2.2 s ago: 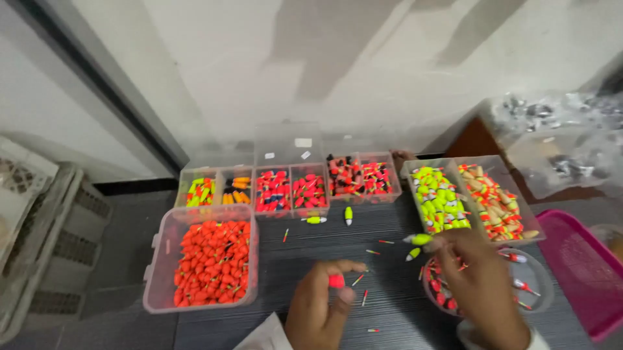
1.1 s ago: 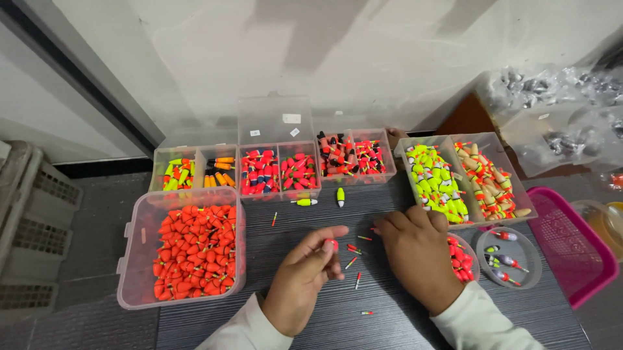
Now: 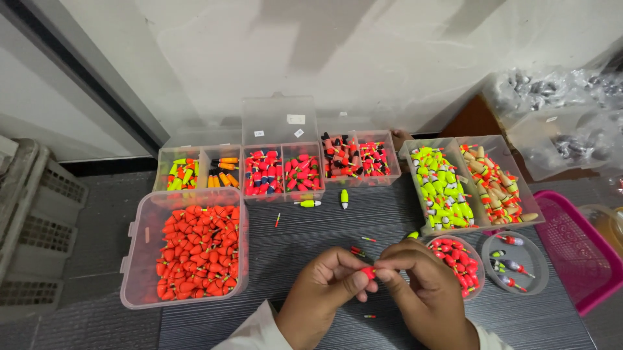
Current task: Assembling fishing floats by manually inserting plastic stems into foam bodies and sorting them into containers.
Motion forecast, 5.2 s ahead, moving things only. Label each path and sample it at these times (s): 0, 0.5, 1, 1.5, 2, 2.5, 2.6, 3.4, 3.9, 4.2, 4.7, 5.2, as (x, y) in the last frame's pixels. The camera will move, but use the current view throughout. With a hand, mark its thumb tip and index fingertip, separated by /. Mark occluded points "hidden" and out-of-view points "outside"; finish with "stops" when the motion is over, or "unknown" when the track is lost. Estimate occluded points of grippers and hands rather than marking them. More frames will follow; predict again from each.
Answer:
red and navy foam float: (368, 273) (330, 235) (335, 237) (370, 280) (371, 281) (372, 280) (369, 279) (345, 228) (331, 200) hidden hidden hidden
thin plastic stem: (378, 273) (389, 265) (386, 280) (383, 294) stops
thin plastic stem: (370, 316) (370, 316) (367, 316) (383, 278) (380, 282) hidden hidden hidden hidden hidden hidden hidden
left hand: (367, 275)/(367, 274) (332, 241)/(327, 231) (333, 240)/(338, 232) (372, 277)/(379, 277) (374, 280)/(376, 281) (376, 282)/(377, 275) (374, 282)/(375, 274) (355, 279)/(360, 272) (335, 251)/(314, 228) (340, 254)/(327, 229) (335, 257)/(325, 230) (319, 245)/(323, 240)
right hand: (381, 272)/(378, 268) (388, 275)/(380, 250) (369, 319)/(379, 325) (391, 281)/(383, 275) (392, 291)/(399, 295) (388, 284)/(385, 277) (383, 281)/(379, 281) (376, 266)/(374, 280) (343, 202)/(345, 197) (309, 167)/(312, 170) (264, 164)/(275, 160) (332, 236)/(328, 228)

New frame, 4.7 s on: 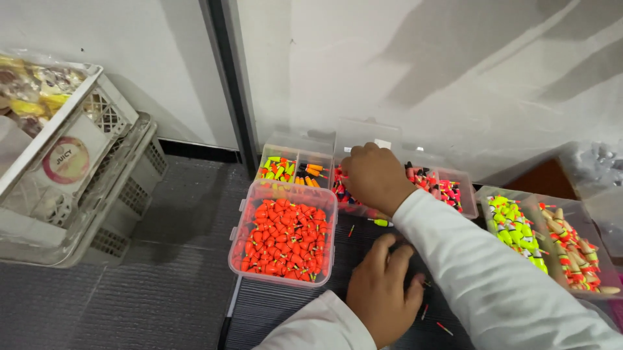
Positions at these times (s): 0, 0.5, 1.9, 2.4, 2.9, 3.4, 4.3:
red and navy foam float: hidden (410, 255) (447, 289) (409, 253) (415, 259) (411, 260) (442, 292)
thin plastic stem: (437, 271) (437, 271) (437, 271) (437, 271) (450, 276) (444, 301) (453, 299)
left hand: (419, 278)/(412, 250) (416, 261)/(412, 259) (451, 291)/(457, 298) (411, 257)/(416, 251) (419, 262)/(423, 255) (417, 266)/(409, 258) (446, 295)/(449, 287)
right hand: (347, 179)/(356, 178) (419, 257)/(414, 249) (518, 305)/(501, 297) (443, 283)/(442, 268) (453, 287)/(453, 283) (450, 301)/(445, 303) (467, 307)/(457, 294)

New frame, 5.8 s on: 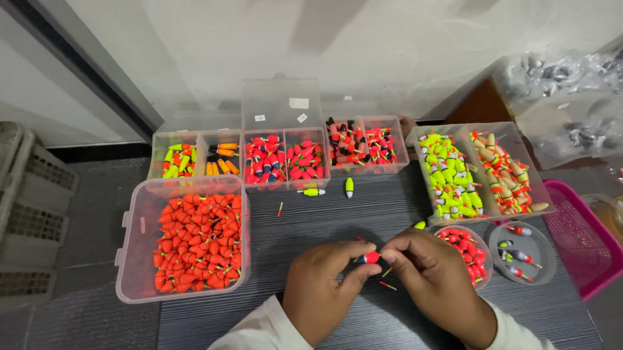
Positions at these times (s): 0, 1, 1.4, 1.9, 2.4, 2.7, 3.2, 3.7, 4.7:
red and navy foam float: (369, 258) (353, 229) hidden hidden hidden hidden hidden hidden hidden
yellow foam float: (312, 192) (312, 192) hidden hidden hidden (341, 214) (401, 291) (409, 302) (410, 296)
thin plastic stem: hidden hidden hidden hidden (370, 328) (366, 324) (434, 307) (425, 306) hidden
left hand: (378, 269)/(374, 249) (351, 244)/(328, 214) (320, 239)/(318, 237) (310, 224)/(316, 190) (312, 222)/(319, 205) (326, 230)/(343, 217) (396, 292)/(395, 282) (402, 299)/(401, 293) (396, 301)/(408, 305)
right hand: (386, 252)/(383, 259) (357, 234)/(358, 227) (271, 169)/(280, 163) (388, 292)/(354, 276) (377, 342)/(374, 309) (367, 328)/(368, 321) (449, 307)/(442, 299) (432, 307)/(438, 301) (421, 294)/(415, 304)

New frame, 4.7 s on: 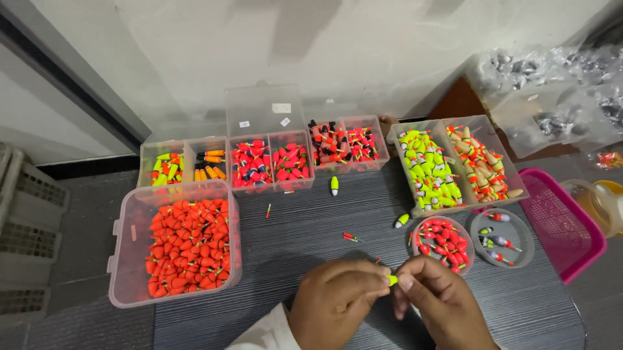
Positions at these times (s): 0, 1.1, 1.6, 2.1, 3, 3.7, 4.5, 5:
yellow foam float: (391, 280) (470, 185) hidden hidden hidden hidden hidden hidden
yellow foam float: (402, 221) (402, 221) (398, 222) (404, 267) (399, 276) (358, 256) (356, 266) (354, 272)
left hand: (378, 286)/(388, 289) (361, 254)/(351, 226) (347, 245)/(351, 231) (365, 260)/(363, 242) (371, 268)/(373, 255) (364, 257)/(367, 252) (346, 245)/(350, 260) (388, 286)/(362, 280)
right hand: (403, 279)/(398, 289) (483, 193)/(487, 188) (405, 230)/(407, 225) (392, 246)/(395, 237) (395, 286)/(399, 275) (467, 260)/(463, 252) (449, 245)/(447, 241) (394, 295)/(392, 281)

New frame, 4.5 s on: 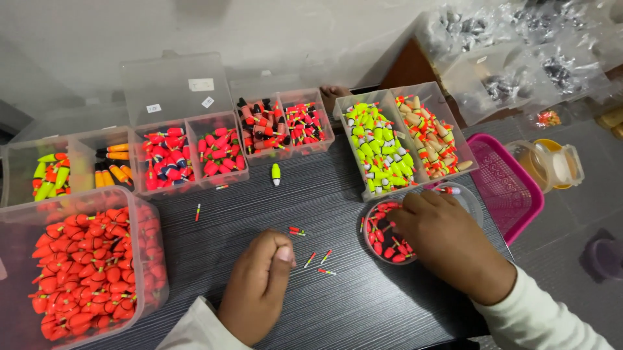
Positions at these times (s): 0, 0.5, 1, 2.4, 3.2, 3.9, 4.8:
yellow foam float: (297, 266) (289, 275) (279, 277) (311, 301) (332, 307) (330, 293) (325, 286)
small red foam float: hidden (335, 285) (328, 289) (318, 313) hidden hidden hidden
thin plastic stem: hidden (347, 285) hidden (364, 296) (351, 299) (342, 289) hidden
left hand: (284, 248)/(291, 262) (332, 287)/(305, 283) (337, 295)/(296, 285) (318, 324)/(325, 311) (323, 303)/(339, 307) (327, 294)/(330, 297) (331, 295)/(329, 280)
right hand: (399, 228)/(397, 223) (338, 297)/(335, 282) (345, 300)/(340, 289) (375, 285)/(368, 291) (361, 293)/(356, 290) (351, 290)/(347, 287) (341, 281)/(336, 281)

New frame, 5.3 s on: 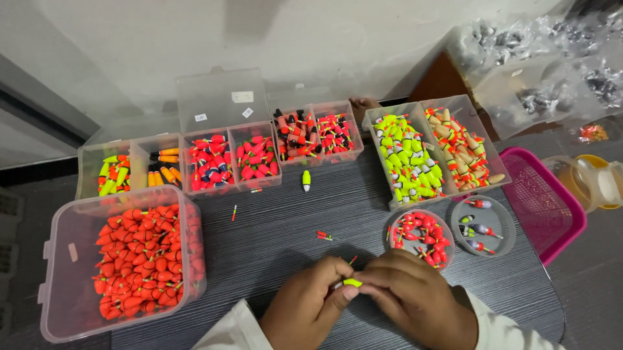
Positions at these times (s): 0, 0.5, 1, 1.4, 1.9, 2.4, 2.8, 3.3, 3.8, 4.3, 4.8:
small red foam float: hidden (305, 247) (330, 250) (341, 268) (348, 274) (351, 270) (351, 266) (341, 260) (346, 267) stops
thin plastic stem: (352, 260) (352, 260) (356, 262) (359, 265) (356, 276) (356, 272) (355, 265) (354, 258) (352, 266) (356, 265) hidden
left hand: (355, 290)/(354, 280) (304, 245)/(310, 235) (324, 249)/(329, 245) (338, 263)/(345, 260) (350, 271)/(349, 270) (350, 269)/(348, 267) (353, 271)/(349, 266) (343, 264)/(340, 257) (347, 266)/(344, 262) (353, 277)/(348, 262) (341, 266)/(344, 268)
right hand: (363, 290)/(356, 275) (429, 193)/(436, 184) (350, 275)/(352, 268) (368, 271)/(362, 263) (365, 281)/(382, 288) (358, 279)/(361, 267) (362, 272)/(362, 271) (364, 262)/(361, 257) (362, 275)/(358, 266) (361, 271)/(359, 271) (361, 271)/(359, 273)

